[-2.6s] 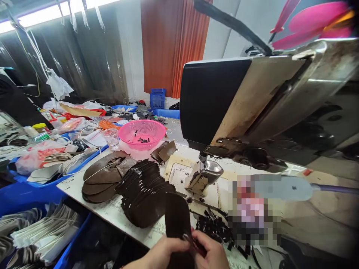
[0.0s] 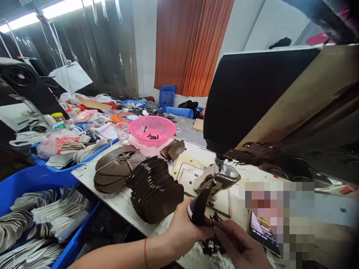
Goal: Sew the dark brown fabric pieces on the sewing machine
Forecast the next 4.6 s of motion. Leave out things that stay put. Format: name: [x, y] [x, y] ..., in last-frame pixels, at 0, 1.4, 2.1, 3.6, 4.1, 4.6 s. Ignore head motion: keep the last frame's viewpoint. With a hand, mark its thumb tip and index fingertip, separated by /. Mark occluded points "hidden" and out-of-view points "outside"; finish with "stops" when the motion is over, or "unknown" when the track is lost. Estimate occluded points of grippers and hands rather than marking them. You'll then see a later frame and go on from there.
dark brown fabric piece: [200, 207] [185, 209] [186, 205] [215, 170] [216, 164] [217, 167]
red thread snips: hidden [238, 228] [238, 234] [239, 194] [241, 192] [242, 191]
small black loop with metal buckle: [211, 222] [212, 222] [211, 224] [225, 167] stops
left hand: [217, 234]/[205, 213] [193, 199]/[195, 201] [206, 224]/[198, 202] [221, 169]/[220, 159] [226, 165]/[221, 157] [230, 166]/[221, 156]
right hand: [213, 228]/[213, 227] [217, 222]/[215, 223] [214, 223]/[215, 231] [234, 183]/[226, 175] unknown

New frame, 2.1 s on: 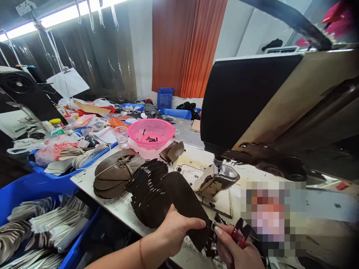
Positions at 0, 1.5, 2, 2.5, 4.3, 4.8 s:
dark brown fabric piece: [186, 208] [214, 171] [215, 165] [216, 168] [202, 238] [188, 198]
red thread snips: [240, 235] [239, 194] [240, 192] [242, 191] hidden hidden
small black loop with metal buckle: [213, 226] [224, 167] [224, 168] [224, 169] hidden hidden
left hand: [208, 226]/[198, 204] [220, 170]/[219, 160] [224, 166]/[220, 158] [228, 166]/[219, 157] [201, 239]/[202, 254] [180, 177]/[180, 170]
right hand: [216, 224]/[217, 233] [233, 183]/[225, 176] unknown

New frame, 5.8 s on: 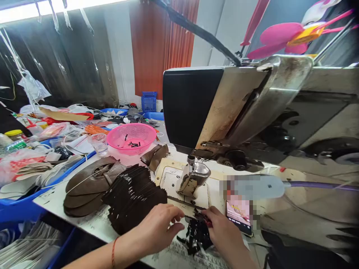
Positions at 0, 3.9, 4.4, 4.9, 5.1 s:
dark brown fabric piece: hidden [165, 205] [162, 233] [172, 240] [171, 242]
red thread snips: [205, 218] hidden [220, 225] [212, 222] [212, 223]
small black loop with metal buckle: hidden hidden [199, 220] [195, 225] [195, 226]
left hand: [182, 227]/[184, 222] [163, 219]/[161, 200] [178, 208]/[175, 201] [189, 228]/[184, 221] [188, 231]/[185, 223]

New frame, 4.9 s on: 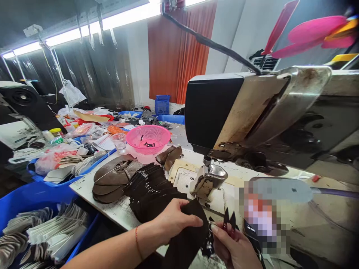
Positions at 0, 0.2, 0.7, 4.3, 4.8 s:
dark brown fabric piece: [188, 234] [187, 235] [187, 222] [200, 245] [200, 245]
red thread snips: [229, 225] [229, 226] [227, 213] hidden hidden
small black loop with metal buckle: [211, 225] [210, 226] [209, 213] [213, 237] [211, 228]
left hand: [205, 225]/[200, 219] [205, 227]/[201, 220] [202, 211]/[201, 206] [199, 243]/[208, 246] [203, 241]/[204, 246]
right hand: [212, 223]/[214, 226] [210, 222]/[213, 227] [209, 213]/[209, 207] unknown

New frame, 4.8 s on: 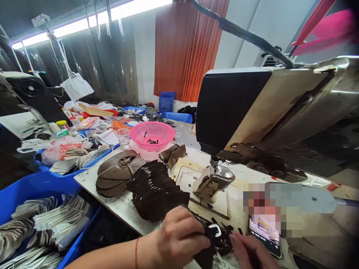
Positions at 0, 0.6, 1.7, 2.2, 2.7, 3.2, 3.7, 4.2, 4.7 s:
dark brown fabric piece: [203, 247] [177, 228] [191, 211] [196, 222] [181, 213] [180, 212] [182, 209] stops
small black loop with metal buckle: hidden hidden hidden hidden [202, 231] [209, 226] [208, 227] stops
left hand: [206, 243]/[207, 248] [183, 238]/[194, 235] [212, 235]/[201, 218] [204, 233]/[196, 228] [199, 233]/[197, 225] [191, 207]/[195, 211] [199, 227]/[195, 209] [199, 224]/[193, 205] [202, 228]/[195, 208]

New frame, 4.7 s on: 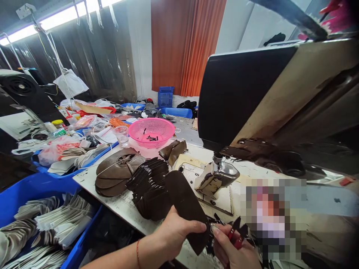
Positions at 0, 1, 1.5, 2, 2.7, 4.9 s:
dark brown fabric piece: [186, 209] [192, 201] [210, 172] [211, 168] [213, 163] [195, 221]
red thread snips: [237, 234] [236, 224] [238, 205] [241, 187] [243, 187] hidden
small black loop with metal buckle: [211, 228] [210, 220] [220, 173] [225, 163] [224, 165] hidden
left hand: [208, 230]/[199, 207] [207, 219]/[204, 208] [216, 173]/[214, 167] unknown
right hand: [213, 224]/[217, 234] [212, 214]/[213, 215] [230, 186]/[218, 174] [231, 173]/[227, 166] [231, 175]/[226, 170] unknown

